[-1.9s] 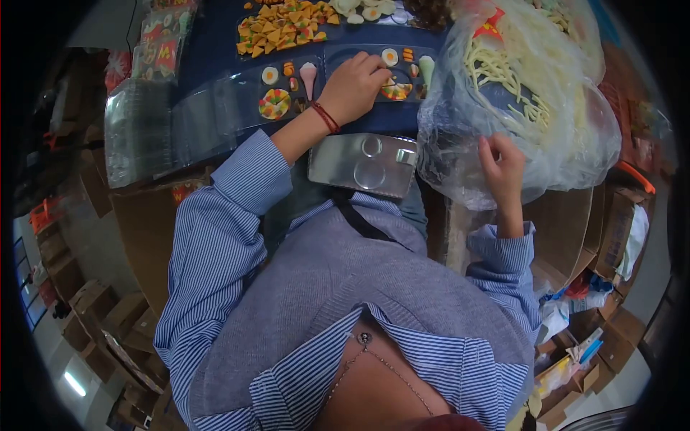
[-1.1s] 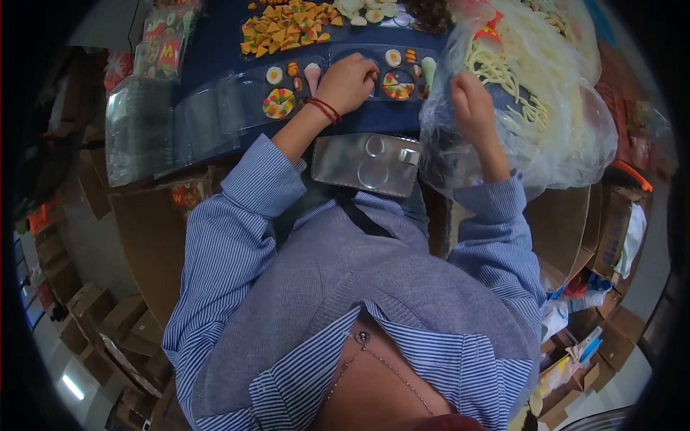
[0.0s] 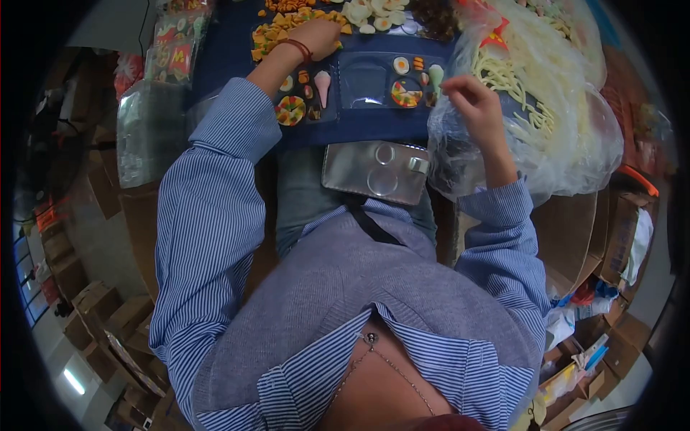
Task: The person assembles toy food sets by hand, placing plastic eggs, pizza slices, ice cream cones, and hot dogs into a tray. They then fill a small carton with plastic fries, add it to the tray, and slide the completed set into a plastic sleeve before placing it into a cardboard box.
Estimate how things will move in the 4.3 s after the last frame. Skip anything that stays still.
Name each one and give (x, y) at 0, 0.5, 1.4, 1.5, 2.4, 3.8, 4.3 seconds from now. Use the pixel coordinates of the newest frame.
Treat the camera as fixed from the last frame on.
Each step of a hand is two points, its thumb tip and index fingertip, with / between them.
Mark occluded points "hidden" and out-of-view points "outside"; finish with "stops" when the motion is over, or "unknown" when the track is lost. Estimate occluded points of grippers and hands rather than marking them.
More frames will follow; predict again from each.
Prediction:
small toy pizza slice: (339, 43) (354, 74) (521, 200) (521, 212) (410, 90) hidden hidden
left hand: (332, 43)/(332, 36) (353, 80)/(348, 75) (518, 201)/(519, 191) (515, 213)/(517, 205) (411, 85)/(416, 76) (409, 124)/(421, 89) (491, 47)/(499, 46)
right hand: (449, 91)/(445, 87) (408, 84)/(408, 83) (524, 207)/(527, 201) (530, 218)/(529, 217) (441, 98)/(435, 89) (481, 102)/(496, 83) (535, 103)/(535, 99)

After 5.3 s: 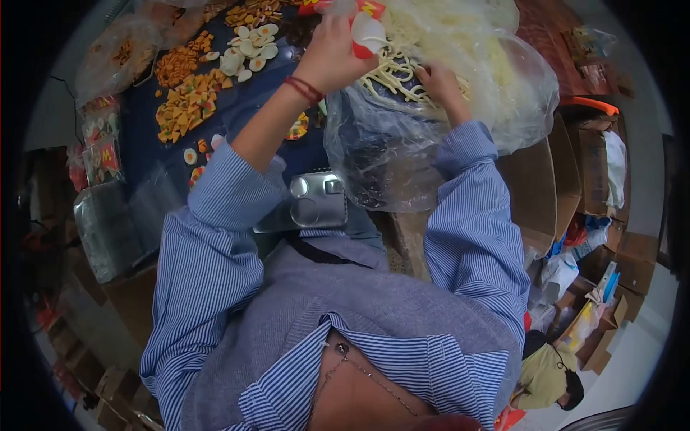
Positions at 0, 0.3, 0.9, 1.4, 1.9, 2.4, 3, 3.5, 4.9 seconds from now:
red fry carton with yellow W: (367, 36) (338, 106) (330, 103) (357, 146) (353, 146) (350, 154) (350, 158) (337, 127) (378, 96)
bunch of pale plastic fries: hidden hidden hidden (422, 88) (440, 77) (434, 88) (420, 86) (402, 76) (387, 90)
left hand: (363, 56)/(356, 30) (358, 124)/(341, 89) (344, 122)/(322, 92) (367, 167)/(348, 140) (366, 170)/(349, 137) (364, 178)/(345, 147) (362, 184)/(343, 151) (353, 152)/(330, 115) (388, 112)/(371, 79)
right hand: (420, 70)/(421, 71) (416, 64)/(420, 67) (423, 63)/(417, 71) (414, 97)/(424, 86) (441, 63)/(435, 71) (427, 97)/(439, 88) (417, 90)/(422, 85) (401, 82)/(406, 77) (384, 104)/(376, 94)

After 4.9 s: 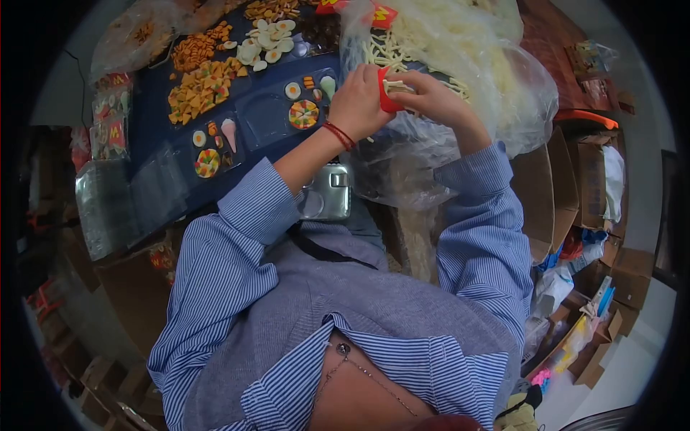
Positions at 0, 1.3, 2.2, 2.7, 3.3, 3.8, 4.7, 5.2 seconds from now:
red fry carton with yellow W: (388, 91) (183, 159) (185, 153) (185, 157) (176, 170) stops
red fry carton with yellow W: (383, 16) (383, 16) (383, 16) (384, 19) (387, 62) (362, 89) (374, 126) (383, 133)
bunch of pale plastic fries: (397, 86) (178, 147) hidden hidden (173, 156) stops
bunch of pale plastic fries: hidden hidden hidden hidden hidden hidden (428, 107) (411, 75)
left hand: (396, 107)/(382, 75) (186, 149)/(151, 157) (188, 158)/(182, 146) (188, 159)/(182, 153) (218, 145)/(192, 125) (371, 106)/(349, 74) (379, 151)/(370, 112) (384, 157)/(379, 114)
right hand: (393, 99)/(386, 90) (257, 134)/(244, 127) (394, 84)/(400, 80) (378, 16)/(390, 19) (399, 71)/(403, 63) (398, 80)/(409, 85) (430, 112)/(437, 111) (407, 78)/(416, 77)

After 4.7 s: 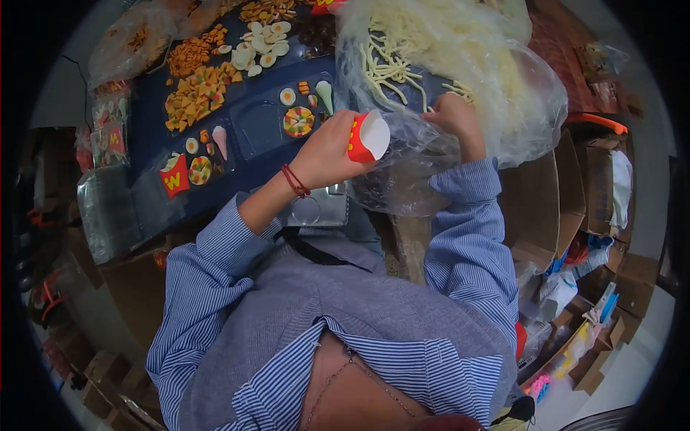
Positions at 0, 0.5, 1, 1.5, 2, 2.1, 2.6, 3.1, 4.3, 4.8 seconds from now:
red fry carton with yellow W: (368, 137) (377, 145) (359, 148) (366, 150) (371, 152) (365, 151) (375, 157) (352, 133) (385, 102) (381, 104)
bunch of pale plastic fries: (430, 111) (413, 77) (396, 80) (392, 68) (408, 59) (399, 70) (400, 52) (393, 58) (392, 91) (378, 84)
left hand: (374, 162)/(365, 120) (379, 169)/(374, 123) (369, 175)/(360, 129) (375, 178)/(365, 133) (380, 179)/(370, 136) (377, 178)/(365, 135) (384, 182)/(375, 142) (365, 158)/(345, 121) (390, 118)/(372, 85) (388, 119)/(369, 81)
right hand: (432, 117)/(440, 115) (408, 80)/(418, 79) (389, 90)/(396, 84) (388, 75)/(392, 66) (396, 64)/(403, 66) (393, 74)/(405, 67) (392, 49)/(393, 60) (382, 65)/(392, 62) (396, 107)/(390, 90) (377, 99)/(372, 93)

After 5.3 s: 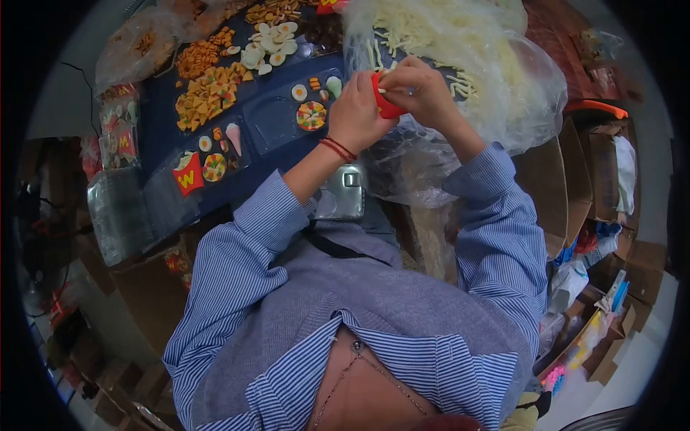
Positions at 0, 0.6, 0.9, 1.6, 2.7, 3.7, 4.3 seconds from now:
red fry carton with yellow W: (387, 97) (300, 119) (274, 112) (270, 126) (262, 130) (253, 132) (253, 132)
stack of clear plastic lids: (332, 193) (332, 193) (332, 193) (332, 193) (332, 193) (305, 214) (299, 220)
bunch of pale plastic fries: (384, 84) (303, 111) (268, 103) (252, 111) (257, 111) (249, 118) (249, 118)
left hand: (401, 111)/(378, 78) (316, 130)/(277, 103) (296, 119)/(253, 105) (280, 138)/(265, 114) (278, 133)/(258, 117) (280, 153)/(252, 129) (273, 218)/(270, 208)
right hand: (388, 96)/(384, 87) (313, 116)/(314, 109) (280, 102)/(271, 98) (279, 114)/(268, 106) (306, 170)/(304, 160) (284, 220)/(276, 199) (296, 211)/(290, 200)

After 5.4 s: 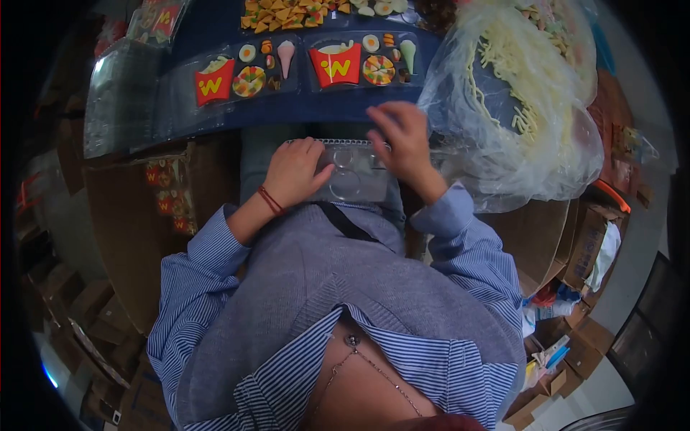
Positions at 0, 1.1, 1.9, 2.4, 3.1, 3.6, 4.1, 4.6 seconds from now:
red fry carton with yellow W: (213, 83) (213, 83) (213, 83) (213, 83) (213, 81) (213, 79) (216, 35) (212, 39)
clear tray of toy food: (246, 71) (246, 71) (246, 71) (246, 71) (246, 71) (245, 73) (249, 49) (247, 52)
stack of clear plastic lids: (345, 170) (338, 164) (324, 167) stops
clear plastic lid: (386, 131) (349, 55) (329, 50) stops
clear plastic lid: hidden (326, 155) (242, 71) (247, 70) (249, 70) (244, 72) (249, 45) (248, 49)
clear plastic sleeve: (180, 101) (180, 101) (180, 101) (180, 101) (180, 101) (185, 98) (188, 91) (192, 94)
left hand: (328, 168)/(319, 154) (325, 164)/(320, 155) (250, 98)/(242, 43) (246, 86)/(227, 35) (262, 105)/(253, 46) (202, 106)/(196, 101) (193, 101)/(200, 100) (217, 108)/(206, 110)
right hand: (373, 134)/(373, 112) (359, 91)/(336, 62) (288, 95)/(278, 88) (284, 91)/(279, 79) (283, 56)/(291, 45) (250, 94)/(231, 52) (247, 60)/(246, 19) (244, 64)/(242, 24)

